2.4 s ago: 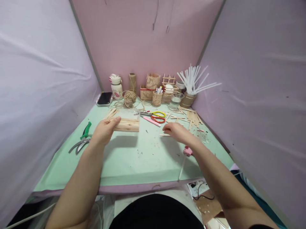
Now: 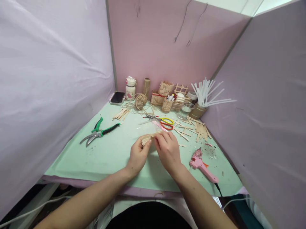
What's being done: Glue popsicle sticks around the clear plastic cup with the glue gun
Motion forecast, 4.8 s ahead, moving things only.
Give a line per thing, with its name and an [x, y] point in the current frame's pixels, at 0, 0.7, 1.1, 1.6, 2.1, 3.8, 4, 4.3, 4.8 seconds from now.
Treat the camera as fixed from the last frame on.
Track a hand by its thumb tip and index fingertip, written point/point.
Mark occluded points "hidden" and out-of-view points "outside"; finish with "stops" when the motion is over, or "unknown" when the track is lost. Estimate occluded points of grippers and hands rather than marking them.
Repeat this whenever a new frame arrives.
clear plastic cup with popsicle sticks: [149, 135] [152, 138] [153, 139] [154, 140] [152, 137] [142, 137] [142, 137] [142, 136] [140, 138]
left hand: [152, 140]/[152, 136] [154, 142]/[155, 138] [154, 143]/[156, 139] [156, 144]/[158, 140] [149, 139]/[152, 137] [137, 140]/[139, 113] [137, 145]/[140, 117] [139, 143]/[143, 119] [138, 145]/[147, 126]
right hand: [156, 137]/[154, 140] [160, 140]/[159, 140] [164, 139]/[163, 140] [167, 137]/[166, 140] [178, 132]/[177, 135] unknown

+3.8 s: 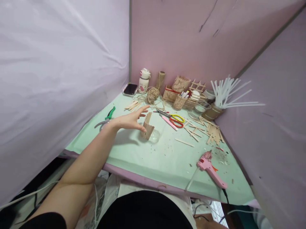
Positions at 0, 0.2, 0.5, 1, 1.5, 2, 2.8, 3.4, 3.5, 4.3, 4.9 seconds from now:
wooden popsicle stick: hidden hidden hidden hidden hidden hidden [213, 122] [189, 142] [182, 146] [169, 146] [173, 154]
left hand: [147, 132]/[151, 105] [146, 136]/[152, 109] [149, 134]/[154, 112] [147, 136]/[157, 119] [147, 129]/[155, 107] [144, 106]/[143, 106] [137, 105]/[138, 113] [160, 147]/[158, 140] [166, 155]/[164, 144] [161, 149]/[159, 147] [159, 164]/[171, 161]

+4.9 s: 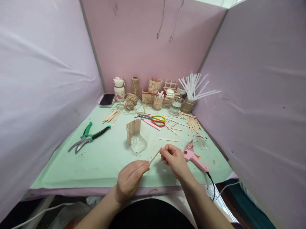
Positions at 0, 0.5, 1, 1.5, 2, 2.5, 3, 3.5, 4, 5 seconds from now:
wooden popsicle stick: [154, 157] [146, 154] [147, 156] [149, 161] [150, 163] [151, 165] [141, 164] [143, 165] [141, 161] [144, 164]
left hand: [142, 172]/[151, 165] [135, 156]/[134, 153] [134, 158]/[134, 155] [136, 161]/[137, 161] [142, 161]/[141, 160] [146, 166]/[146, 158] [136, 161]/[136, 157] [138, 162]/[138, 159] [137, 157]/[136, 154] [143, 161]/[142, 160]
right hand: [159, 150]/[163, 156] [185, 152]/[184, 167] [163, 156]/[161, 156] [167, 150]/[168, 158] [157, 174]/[153, 155] [151, 168]/[151, 172] [149, 168]/[144, 169] [148, 166]/[146, 173] [149, 159]/[146, 159] [146, 160]/[145, 166]

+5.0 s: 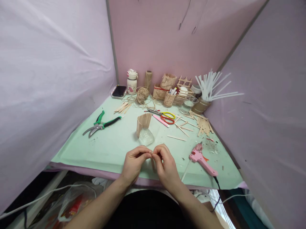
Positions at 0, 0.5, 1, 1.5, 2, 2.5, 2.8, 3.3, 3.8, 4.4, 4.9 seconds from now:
wooden popsicle stick: [152, 156] [154, 155] [155, 158] [152, 154] [152, 155] [151, 154] [149, 152] [149, 149] [149, 153] [152, 156] [154, 151]
left hand: [152, 154]/[151, 152] [156, 157]/[154, 152] [153, 153]/[152, 152] [151, 154]/[151, 153] [153, 156]/[152, 155] [145, 146]/[143, 144] [142, 144]/[140, 143] [141, 144]/[139, 143] [142, 145]/[142, 144] [146, 154]/[145, 151] [143, 151]/[143, 149]
right hand: [155, 153]/[154, 158] [157, 150]/[156, 155] [159, 152]/[158, 157] [156, 153]/[153, 155] [156, 154]/[153, 158] [166, 155]/[164, 159] [171, 154]/[172, 151] [167, 153]/[165, 148] [163, 155]/[159, 151] [159, 156]/[152, 150] [159, 156]/[157, 143]

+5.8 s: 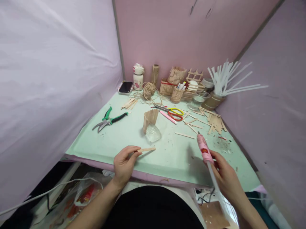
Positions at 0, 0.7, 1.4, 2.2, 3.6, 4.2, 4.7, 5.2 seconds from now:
pink hot glue gun: [205, 151] [158, 176] [157, 175] [158, 172] [157, 174] [157, 174] [160, 171] [161, 170]
right hand: [205, 159]/[203, 152] [160, 185]/[155, 174] [159, 183]/[154, 175] [160, 179]/[154, 173] [159, 182]/[153, 178] [160, 182]/[154, 177] [162, 178]/[157, 174] [163, 179]/[158, 172]

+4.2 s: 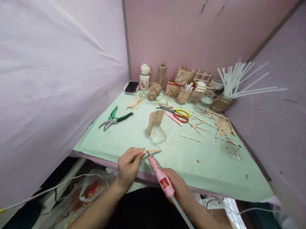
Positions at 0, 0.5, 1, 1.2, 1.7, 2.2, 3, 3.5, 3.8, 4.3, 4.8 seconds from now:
pink hot glue gun: [162, 176] [164, 173] [165, 172] [165, 172] [164, 173] [168, 170] [167, 171] [167, 169] [163, 173] stops
right hand: [164, 184]/[158, 179] [166, 180]/[161, 176] [167, 182]/[162, 173] [168, 180]/[163, 174] [166, 181]/[161, 175] [172, 180]/[167, 175] [171, 181]/[165, 176] [170, 180]/[165, 176] [166, 182]/[160, 176] stops

